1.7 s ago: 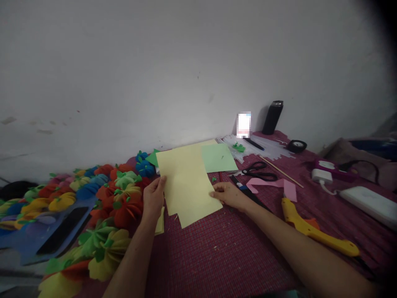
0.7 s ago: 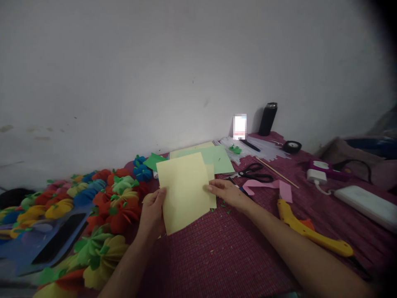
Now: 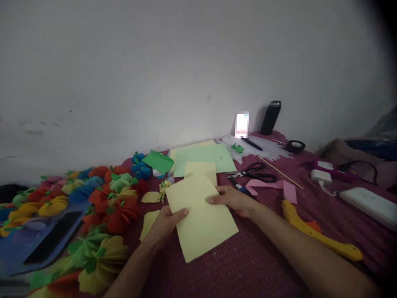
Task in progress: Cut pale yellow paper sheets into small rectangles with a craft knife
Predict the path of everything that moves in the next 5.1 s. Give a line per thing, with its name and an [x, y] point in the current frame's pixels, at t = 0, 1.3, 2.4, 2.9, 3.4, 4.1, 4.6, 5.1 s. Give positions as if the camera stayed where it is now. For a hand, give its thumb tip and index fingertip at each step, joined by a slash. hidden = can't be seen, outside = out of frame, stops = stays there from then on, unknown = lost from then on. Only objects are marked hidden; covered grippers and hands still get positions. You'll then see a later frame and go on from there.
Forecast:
pale yellow paper sheet: [202, 216] [206, 226] [205, 226] [202, 224] [198, 231] [198, 246] [201, 239] [210, 237]
left hand: [188, 211]/[193, 208] [183, 213]/[184, 212] [181, 210]/[181, 209] [177, 212]/[178, 215] [179, 208]/[186, 211] [185, 232]/[189, 218] [186, 220]/[187, 204] [212, 257]/[207, 214]
right hand: [211, 205]/[205, 200] [215, 200]/[212, 201] [217, 199]/[211, 198] [216, 196]/[213, 197] [211, 209]/[204, 196] [213, 228]/[205, 211] [215, 224]/[207, 208] [216, 223]/[209, 208]

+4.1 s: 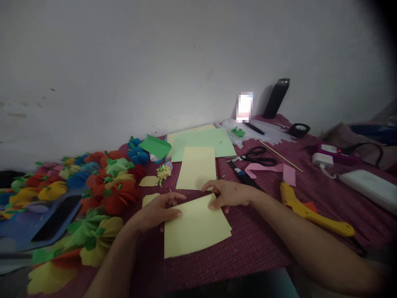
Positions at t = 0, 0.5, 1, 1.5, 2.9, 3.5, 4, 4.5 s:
pale yellow paper sheet: [195, 225] [199, 219] [207, 217] [209, 217] [199, 218] [195, 216] [196, 209] [196, 204]
left hand: [183, 212]/[187, 200] [183, 201]/[184, 187] [208, 234]/[204, 196] [211, 242]/[210, 203] [216, 284]/[211, 236] [206, 268]/[207, 234] [214, 239]/[215, 210] [210, 235]/[218, 208]
right hand: [211, 209]/[203, 193] [212, 205]/[205, 191] [214, 204]/[207, 190] [213, 207]/[207, 191] [216, 205]/[207, 194] [215, 231]/[212, 236] [218, 234]/[207, 235] unknown

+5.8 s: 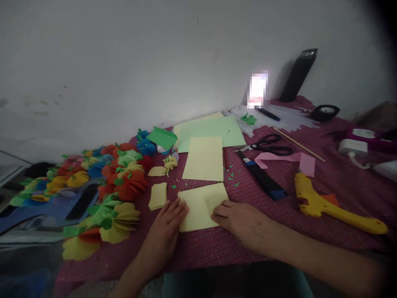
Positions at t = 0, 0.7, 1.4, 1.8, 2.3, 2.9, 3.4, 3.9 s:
pale yellow paper sheet: [202, 207] [201, 208] [204, 202] [202, 201] [206, 208] [204, 197] [205, 207] [207, 208]
left hand: [176, 224]/[191, 208] [181, 242]/[192, 232] [202, 218]/[209, 212] [202, 216]/[209, 209] [199, 214]/[207, 199] [202, 218]/[207, 199] [200, 214]/[207, 199] [200, 213]/[207, 199]
right hand: [225, 222]/[216, 225] [231, 226]/[213, 226] [231, 217]/[214, 217] [221, 212]/[210, 213] [219, 211]/[213, 213] [197, 224]/[191, 194] [207, 221]/[206, 188] [215, 213]/[214, 184]

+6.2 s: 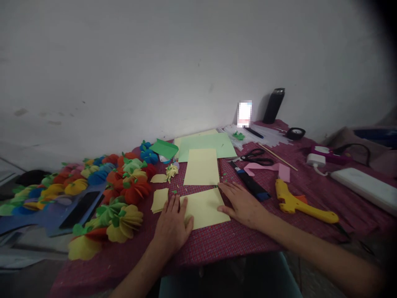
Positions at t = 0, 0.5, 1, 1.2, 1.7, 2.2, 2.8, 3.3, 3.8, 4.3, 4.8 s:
pale yellow paper sheet: [203, 209] [205, 208] [203, 211] [203, 209] [207, 247] [206, 226] [202, 224] [203, 225] [206, 218] [207, 215] [195, 225]
left hand: [191, 217]/[188, 198] [189, 210]/[190, 196] [175, 215]/[177, 199] [171, 215]/[173, 199] [163, 215]/[163, 198] [195, 228]/[195, 208] [199, 236]/[195, 212] [194, 235]/[190, 211] [203, 229]/[202, 208] [201, 234]/[203, 209] [196, 243]/[189, 214]
right hand: [220, 209]/[218, 186] [218, 191]/[213, 186] [212, 191]/[212, 192] [213, 189]/[212, 191] [212, 212]/[212, 214] [208, 209]/[201, 196] [209, 238]/[205, 203] [215, 223]/[211, 197] [184, 240]/[188, 206] [189, 244]/[191, 206] [196, 245]/[196, 209]

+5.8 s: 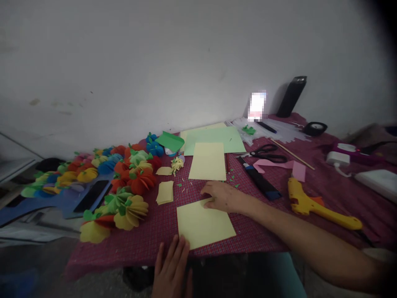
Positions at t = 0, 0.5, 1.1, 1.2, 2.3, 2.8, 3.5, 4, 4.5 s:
pale yellow paper sheet: [204, 223] [207, 226] [202, 181] [201, 173] [210, 182] [213, 173] [208, 199] [211, 212] [209, 215]
left hand: [182, 264]/[189, 244] [182, 261]/[190, 244] [172, 223]/[162, 203] [174, 208]/[166, 192] [192, 165]/[201, 166] [205, 175]/[206, 167] [198, 211]/[193, 189] [195, 243]/[215, 221] [208, 178]/[208, 180]
right hand: [206, 206]/[203, 195] [212, 219]/[210, 204] [214, 175]/[215, 178] [215, 173]/[216, 174] [217, 167]/[211, 169] [221, 161]/[215, 162] [209, 184]/[205, 184] [209, 190]/[209, 195] [209, 189]/[213, 194]

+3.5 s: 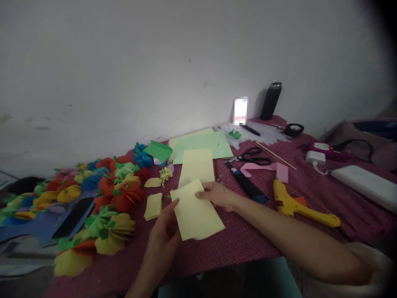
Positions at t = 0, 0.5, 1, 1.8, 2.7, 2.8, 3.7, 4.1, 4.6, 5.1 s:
pale yellow paper sheet: [196, 211] [200, 224] [198, 227] [182, 212] [197, 196] [197, 197] [199, 206] [199, 203] [191, 193] [194, 179]
left hand: [185, 226]/[180, 202] [185, 261]/[204, 234] [196, 188]/[196, 190] [178, 181]/[176, 188] [187, 181]/[188, 180] [190, 183]/[190, 183] [193, 186]/[194, 187] [193, 187]/[194, 189] [185, 182]/[187, 181] [174, 176]/[180, 177]
right hand: [196, 195]/[192, 195] [197, 200]/[198, 206] [197, 200]/[202, 205] [209, 229]/[220, 231] [202, 180]/[200, 185] [202, 178]/[200, 183] [204, 175]/[204, 182] [205, 171]/[204, 180] [200, 188]/[200, 194] [205, 186]/[206, 191]

